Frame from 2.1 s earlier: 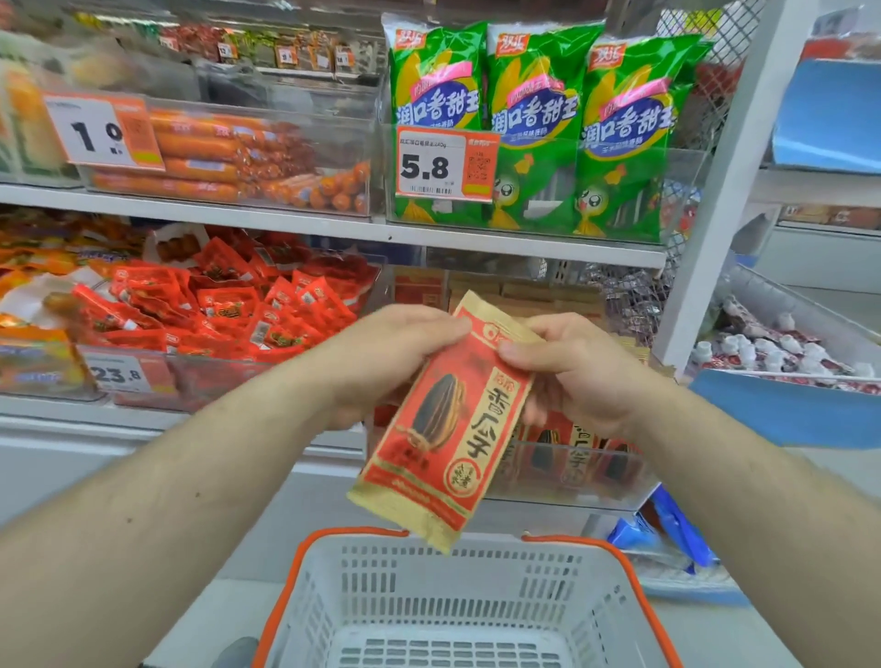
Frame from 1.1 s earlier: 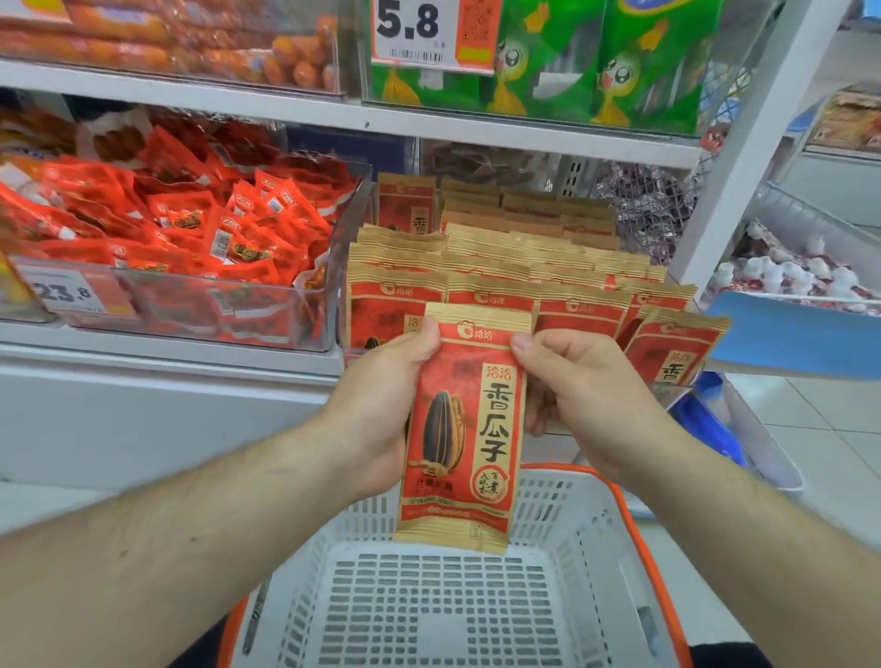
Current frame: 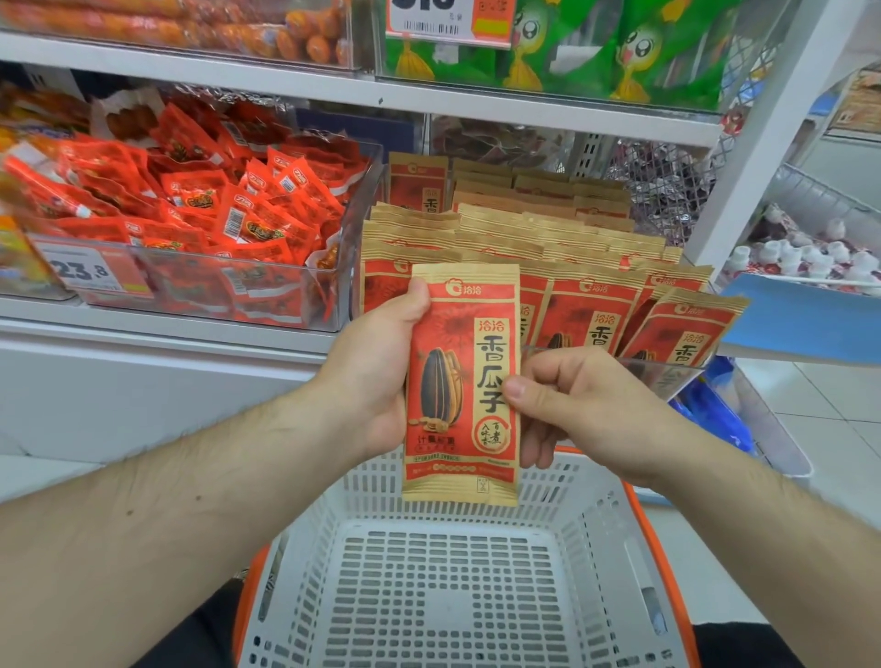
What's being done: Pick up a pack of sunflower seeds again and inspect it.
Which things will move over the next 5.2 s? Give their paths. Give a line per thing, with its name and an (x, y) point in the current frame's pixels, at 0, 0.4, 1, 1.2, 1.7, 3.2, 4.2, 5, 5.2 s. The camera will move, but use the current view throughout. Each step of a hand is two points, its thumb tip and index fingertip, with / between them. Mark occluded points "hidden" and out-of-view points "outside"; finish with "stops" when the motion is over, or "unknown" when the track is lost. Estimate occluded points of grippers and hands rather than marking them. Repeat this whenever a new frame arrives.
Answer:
red and tan sunflower seed pack: (464, 384) (460, 379) (463, 383) (470, 405) (485, 449) (454, 397) (485, 392) (468, 393) (462, 389)
left hand: (424, 278)/(476, 309) (415, 275)/(467, 308) (443, 302)/(463, 318) (462, 317)/(486, 333) (528, 347)/(527, 441) (442, 291)/(505, 329) (447, 298)/(497, 310) (426, 291)/(481, 315) (417, 292)/(472, 320)
right hand: (495, 381)/(503, 418) (486, 441)/(484, 434) (476, 461)/(469, 419) (523, 352)/(505, 389) (500, 366)/(503, 406) (476, 465)/(485, 488) (493, 373)/(494, 401) (505, 378)/(497, 425) (494, 417)/(496, 445)

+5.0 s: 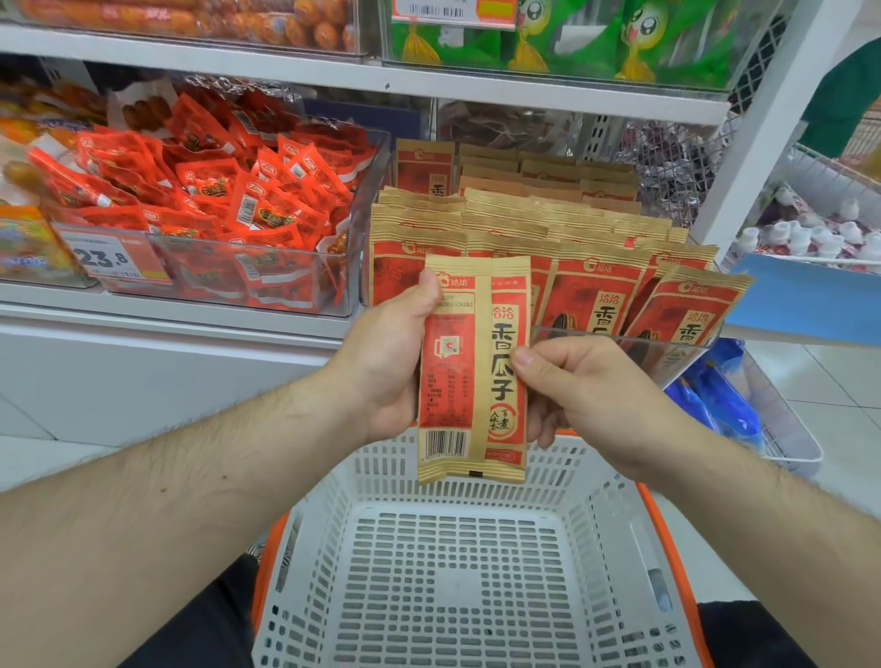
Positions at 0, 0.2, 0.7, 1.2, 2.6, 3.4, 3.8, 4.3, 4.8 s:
red and tan sunflower seed pack: (474, 369) (469, 366) (465, 359) (485, 387) (471, 401) (465, 382) (465, 382) (496, 346) (505, 331)
left hand: (432, 270)/(486, 294) (424, 272)/(478, 299) (419, 271)/(467, 296) (462, 306)/(499, 324) (501, 314)/(520, 361) (460, 296)/(484, 329) (441, 286)/(521, 305) (487, 305)/(505, 306) (450, 389)/(483, 343)
right hand: (510, 355)/(502, 400) (499, 392)/(502, 420) (494, 429)/(482, 410) (522, 335)/(520, 372) (472, 441)/(509, 469) (475, 467)/(497, 470) (464, 429)/(465, 390) (484, 382)/(491, 360) (517, 367)/(512, 348)

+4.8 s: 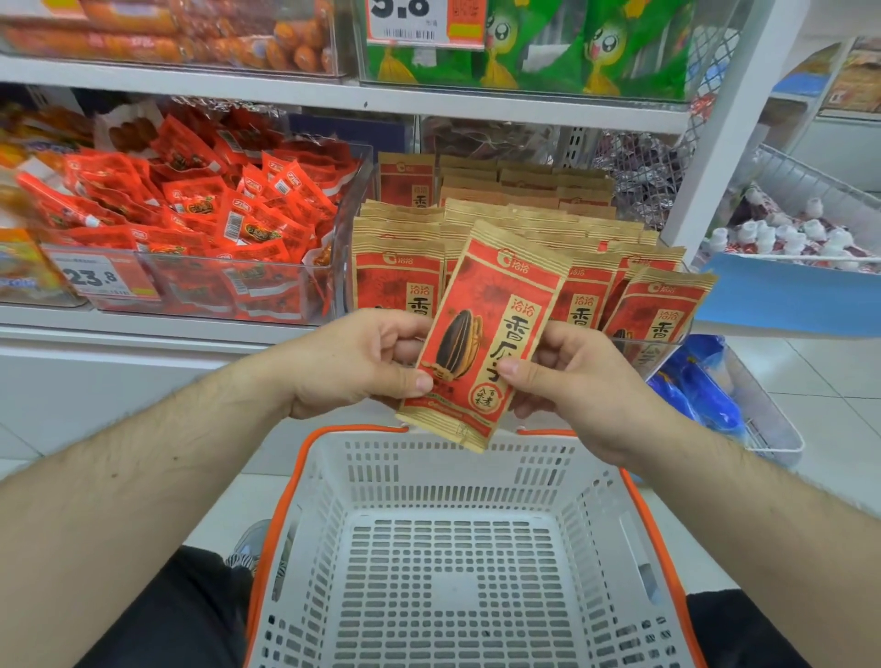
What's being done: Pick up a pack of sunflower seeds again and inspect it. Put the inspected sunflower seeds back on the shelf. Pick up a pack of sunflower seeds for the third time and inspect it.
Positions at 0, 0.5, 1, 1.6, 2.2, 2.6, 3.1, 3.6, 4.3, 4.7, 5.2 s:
red and tan sunflower seed pack: (485, 335) (504, 282) (513, 185) (419, 156) (400, 188) (402, 199) (403, 197) (394, 197) (421, 157) (440, 125) (467, 367)
left hand: (433, 392)/(464, 347) (291, 177)/(302, 191) (395, 161)/(413, 209) (412, 211)/(400, 231) (412, 209)/(394, 249) (414, 207)/(386, 256) (415, 202)/(397, 251) (415, 210)/(399, 237) (388, 169)/(374, 218) (389, 94)/(415, 81) (485, 263)/(514, 273)
right hand: (496, 369)/(491, 351) (535, 302)/(496, 300) (544, 190)/(515, 192) (431, 160)/(426, 160) (412, 164)/(411, 144) (415, 185)/(427, 190) (423, 164)/(422, 174) (405, 195)/(408, 206) (443, 128)/(445, 159) (512, 142)/(501, 141) (489, 283)/(502, 291)

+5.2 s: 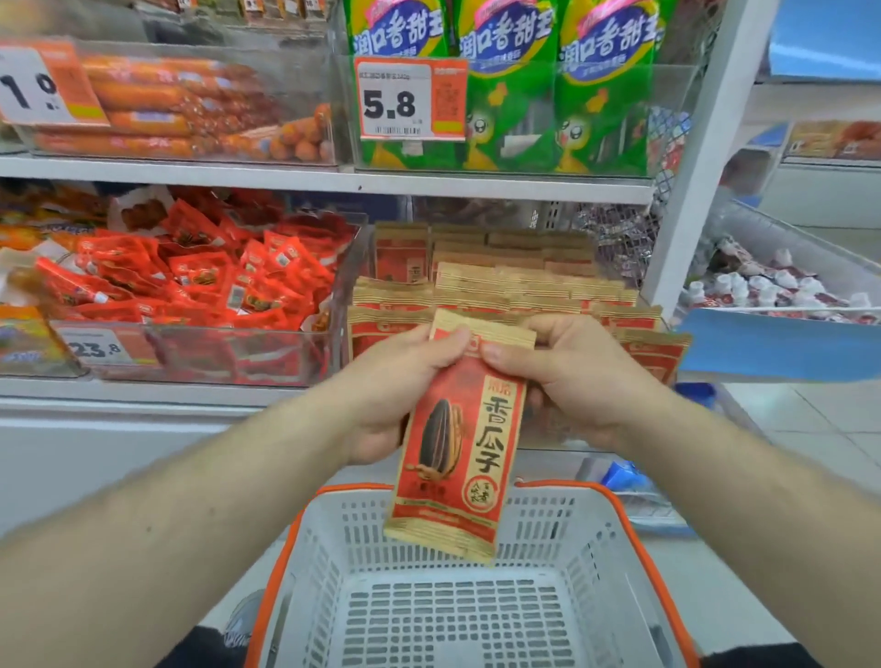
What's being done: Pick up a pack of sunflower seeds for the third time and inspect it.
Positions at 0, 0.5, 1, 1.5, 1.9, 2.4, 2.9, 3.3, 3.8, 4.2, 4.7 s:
red and tan sunflower seed pack: (461, 435) (466, 477) (450, 466) (443, 458) (436, 453) (429, 451) (430, 454) (451, 516) (453, 532) (463, 524) (451, 503)
left hand: (474, 334)/(501, 342) (432, 346)/(492, 382) (413, 339)/(466, 372) (399, 339)/(454, 373) (386, 338)/(442, 372) (376, 337)/(435, 368) (395, 361)/(440, 382) (448, 395)/(487, 439) (468, 410)/(486, 474) (485, 405)/(504, 492) (458, 385)/(487, 444)
right hand: (478, 353)/(491, 360) (503, 358)/(501, 405) (486, 403)/(482, 454) (476, 426)/(477, 480) (465, 453)/(473, 487) (457, 505)/(442, 482) (449, 530)/(442, 486) (484, 432)/(480, 467) (473, 452)/(478, 483) (479, 438)/(473, 470) (455, 500)/(462, 542)

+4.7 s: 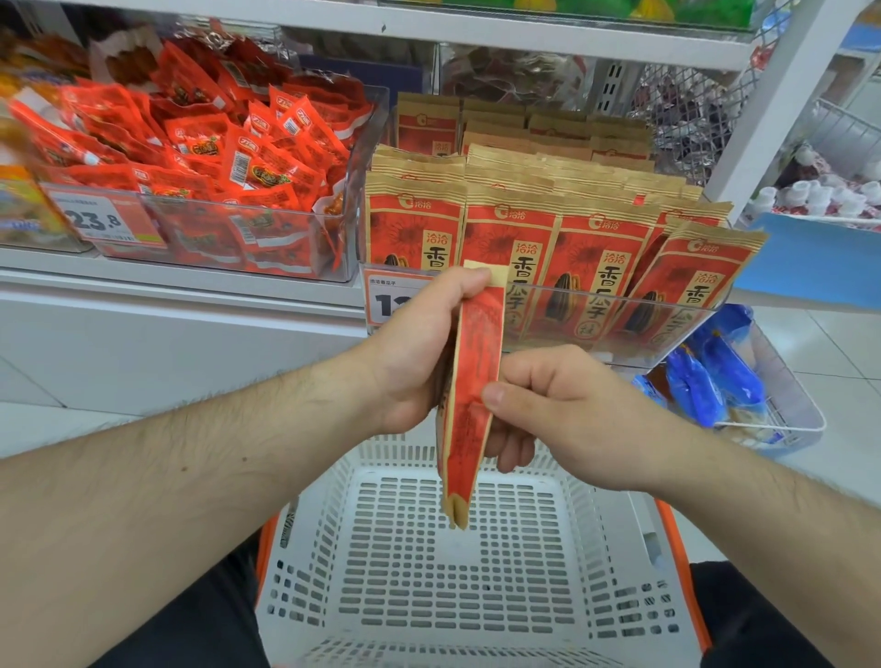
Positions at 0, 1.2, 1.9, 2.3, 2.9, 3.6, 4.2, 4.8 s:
red and tan sunflower seed pack: (472, 393) (448, 381) (476, 365) (486, 378) (475, 385) (464, 362) (462, 367) (488, 411)
left hand: (488, 270)/(518, 333) (451, 252)/(506, 290) (453, 256)/(499, 283) (463, 270)/(509, 289) (451, 272)/(497, 296) (412, 267)/(464, 299) (449, 268)/(486, 292) (537, 308)/(546, 379)
right hand: (478, 388)/(481, 431) (469, 405)/(491, 404) (463, 393)/(464, 398) (526, 302)/(517, 360) (523, 315)/(504, 376) (492, 378)/(494, 398) (475, 422)/(464, 391) (512, 338)/(502, 366)

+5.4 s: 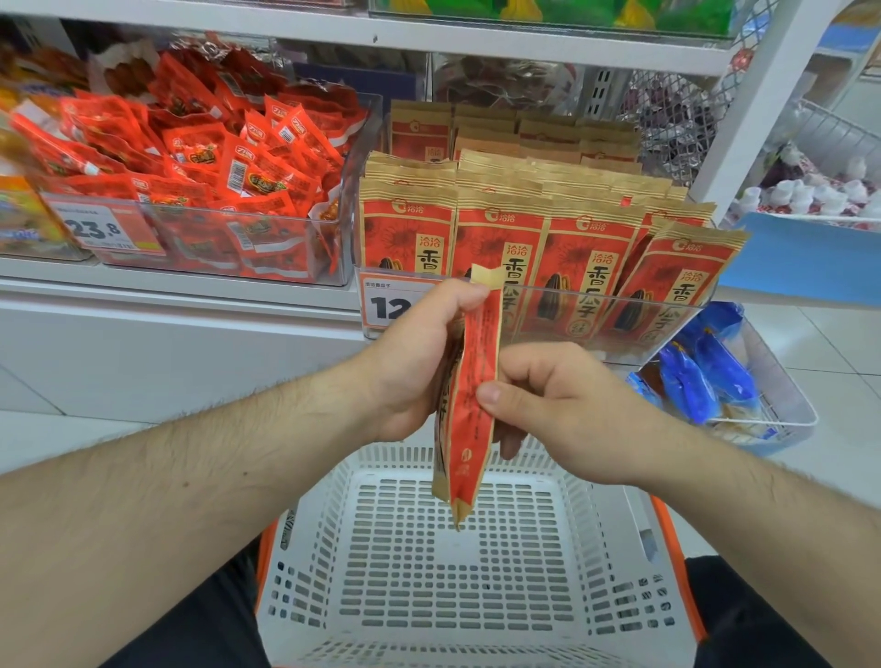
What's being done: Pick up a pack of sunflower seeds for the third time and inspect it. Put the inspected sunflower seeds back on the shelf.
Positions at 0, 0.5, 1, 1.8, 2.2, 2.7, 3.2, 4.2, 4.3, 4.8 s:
red and tan sunflower seed pack: (471, 393) (463, 376) (459, 374) (476, 359) (496, 325) (505, 244) (510, 22) (405, 142) stops
left hand: (483, 287)/(492, 347) (462, 274)/(486, 316) (444, 275)/(474, 312) (451, 266)/(493, 286) (473, 281)/(503, 297) (307, 81)/(337, 121) (371, 96)/(416, 159) (370, 142)/(385, 195) (370, 139)/(392, 192) (370, 137)/(390, 186)
right hand: (476, 382)/(482, 412) (466, 430)/(498, 453) (475, 464)/(478, 465) (480, 366)/(484, 376) (503, 332)/(502, 338) (545, 267)/(521, 262) (558, 61)/(538, 64) (443, 128)/(425, 124) (439, 119)/(427, 125) (390, 110)/(414, 161)

